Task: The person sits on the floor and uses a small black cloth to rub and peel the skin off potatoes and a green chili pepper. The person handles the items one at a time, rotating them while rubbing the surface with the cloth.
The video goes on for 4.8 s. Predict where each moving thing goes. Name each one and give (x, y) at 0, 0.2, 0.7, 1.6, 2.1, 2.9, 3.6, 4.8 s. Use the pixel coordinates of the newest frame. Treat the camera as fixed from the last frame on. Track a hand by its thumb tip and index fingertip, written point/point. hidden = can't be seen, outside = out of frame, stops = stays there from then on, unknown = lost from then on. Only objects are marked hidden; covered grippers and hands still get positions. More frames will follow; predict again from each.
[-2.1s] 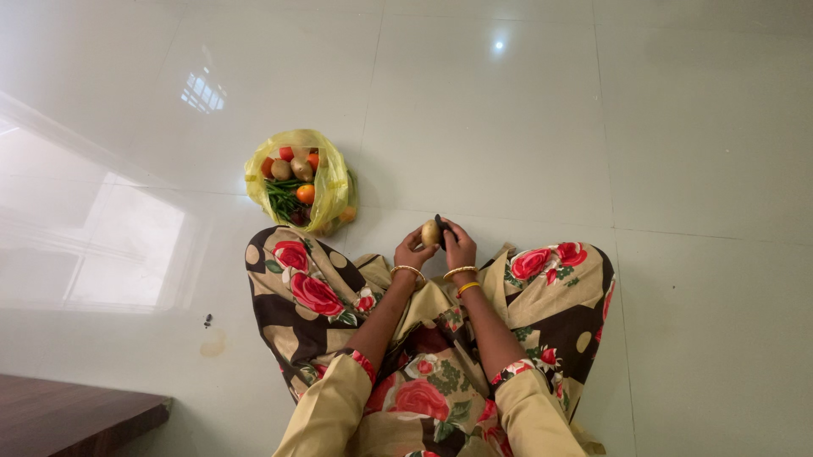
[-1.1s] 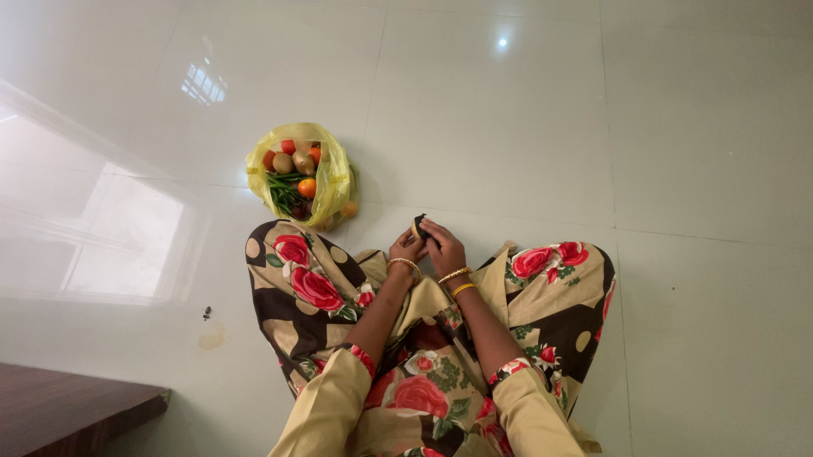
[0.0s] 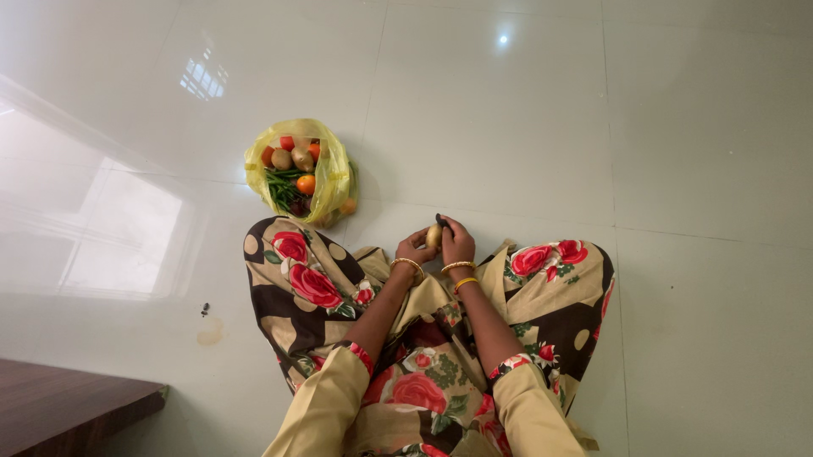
light brown potato: (433, 235) (433, 235) (434, 236) (423, 235) (431, 233) (433, 232) (433, 232) (412, 234)
small black cloth: (441, 222) (415, 225) (440, 224) (425, 221) (437, 219) (439, 220) (441, 222) (416, 225)
left hand: (437, 248)/(431, 228) (426, 237)/(418, 225) (437, 248)/(431, 228) (429, 238)/(422, 225) (434, 243)/(427, 227) (436, 244)/(427, 227) (437, 244)/(427, 228) (423, 234)/(415, 227)
right hand: (447, 227)/(444, 217) (427, 236)/(417, 226) (448, 226)/(444, 217) (432, 230)/(428, 220) (443, 224)/(440, 215) (445, 223)/(440, 214) (446, 223)/(443, 214) (427, 236)/(420, 225)

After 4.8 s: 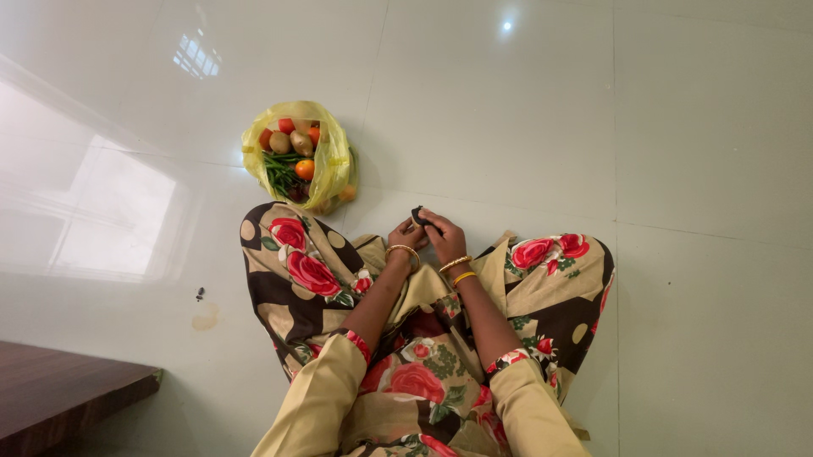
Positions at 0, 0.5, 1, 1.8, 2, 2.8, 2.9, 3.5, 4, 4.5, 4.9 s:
light brown potato: (413, 223) (429, 224) (430, 224) (436, 223) (430, 223) (430, 221) (424, 222) (437, 224) stops
small black cloth: (418, 215) (431, 210) (434, 210) (445, 213) (434, 209) (436, 207) (427, 207) (441, 207) (442, 210) (421, 214) (449, 222)
left hand: (425, 224)/(416, 216) (434, 231)/(427, 219) (435, 233)/(429, 218) (440, 235)/(431, 219) (436, 231)/(428, 218) (435, 231)/(427, 217) (431, 227)/(424, 215) (442, 236)/(431, 216) (440, 233)/(429, 215) (429, 225)/(421, 215) (440, 236)/(430, 216)
right hand: (429, 226)/(422, 215) (439, 220)/(434, 209) (441, 218)/(438, 207) (450, 212)/(446, 203) (441, 218)/(438, 208) (442, 215)/(440, 206) (435, 217)/(430, 207) (448, 213)/(445, 205) (449, 212)/(445, 205) (431, 223)/(423, 215) (454, 213)/(451, 215)

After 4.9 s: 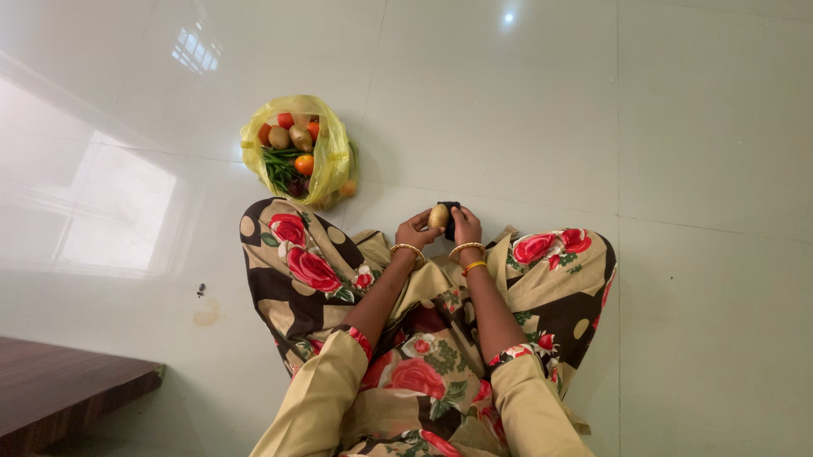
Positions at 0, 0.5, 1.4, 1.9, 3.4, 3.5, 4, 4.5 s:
small black cloth: (450, 216) (433, 206) (439, 202) (434, 202) (446, 205) (434, 205) (437, 204) (422, 213)
right hand: (455, 207)/(452, 209) (441, 210)/(439, 202) (447, 206)/(443, 198) (442, 210)/(439, 203) (455, 206)/(450, 202) (443, 211)/(440, 205) (447, 208)/(442, 203) (433, 216)/(428, 209)

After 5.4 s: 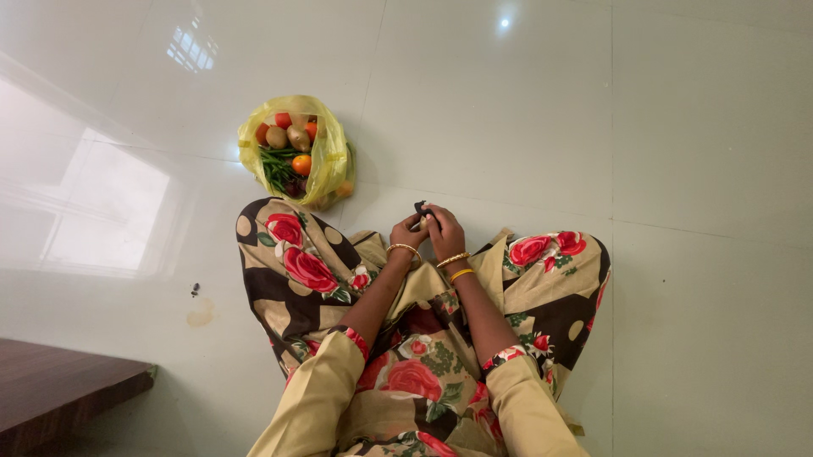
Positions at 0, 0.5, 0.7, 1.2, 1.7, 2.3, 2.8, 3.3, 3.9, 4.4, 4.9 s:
small black cloth: (420, 211) (442, 209) (418, 211) (444, 216) (415, 211) (414, 209) (444, 211) (419, 206) (421, 205) (445, 213) (414, 209)
right hand: (430, 214)/(426, 207) (448, 209)/(446, 207) (430, 215)/(425, 208) (449, 207)/(448, 209) (426, 215)/(422, 207) (425, 217)/(420, 209) (450, 207)/(448, 205) (425, 216)/(421, 206) (426, 214)/(424, 206) (451, 205)/(448, 210) (420, 216)/(417, 209)

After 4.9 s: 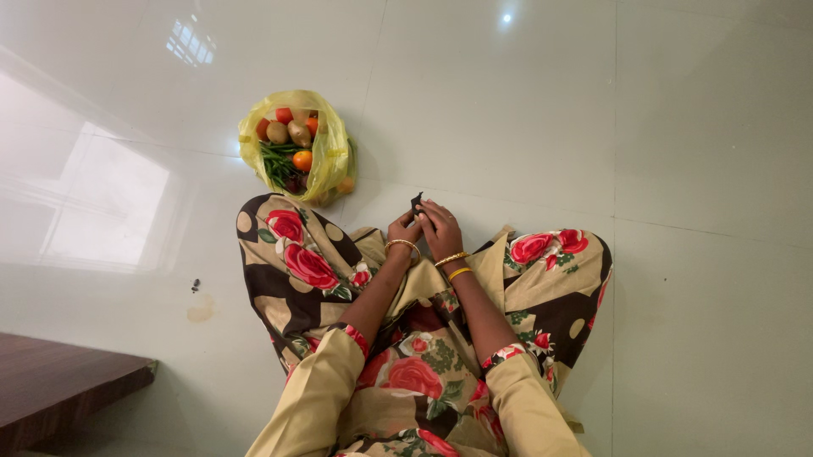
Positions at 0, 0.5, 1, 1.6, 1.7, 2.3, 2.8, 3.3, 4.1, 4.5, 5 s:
light brown potato: (414, 220) (433, 217) (422, 217) (415, 221) (417, 220) (427, 214) (433, 214) (426, 212) stops
small black cloth: (415, 206) (441, 208) (422, 204) (414, 207) (413, 207) (433, 201) (443, 212) (429, 198) (436, 202) (424, 200) (427, 199)
left hand: (424, 215)/(419, 207) (438, 225)/(427, 208) (428, 220)/(420, 210) (427, 217)/(419, 210) (425, 218)/(418, 210) (433, 222)/(422, 206) (436, 224)/(427, 207) (433, 219)/(423, 206) (431, 219)/(423, 206) stops
right hand: (422, 213)/(419, 206) (447, 205)/(445, 207) (430, 211)/(426, 205) (420, 216)/(418, 208) (420, 215)/(416, 209) (437, 206)/(436, 201) (449, 203)/(446, 204) (437, 207)/(435, 200) (438, 206)/(435, 197) (430, 212)/(426, 200) (432, 212)/(428, 200)

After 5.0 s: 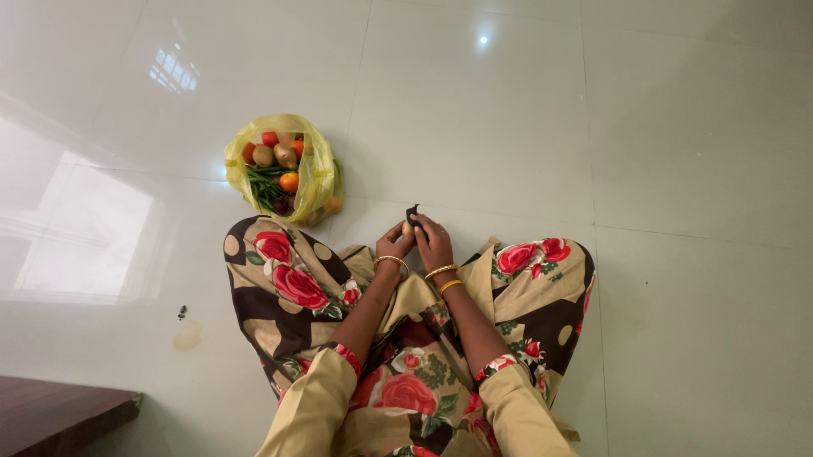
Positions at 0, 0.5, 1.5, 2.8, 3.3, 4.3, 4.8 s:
light brown potato: (408, 227) (406, 228) (420, 226) (417, 229) (421, 228) (429, 227) (399, 231)
small black cloth: (412, 215) (408, 216) (431, 224) (425, 212) (403, 218) (442, 218) (403, 216)
left hand: (413, 231)/(406, 221) (413, 230)/(406, 221) (422, 236)/(412, 216) (421, 238)/(413, 221) (412, 231)/(406, 220) (427, 240)/(422, 219) (410, 230)/(404, 218)
right hand: (417, 226)/(413, 215) (415, 227)/(411, 218) (436, 218)/(431, 212) (431, 222)/(429, 213) (410, 229)/(406, 218) (447, 216)/(444, 208) (410, 229)/(404, 217)

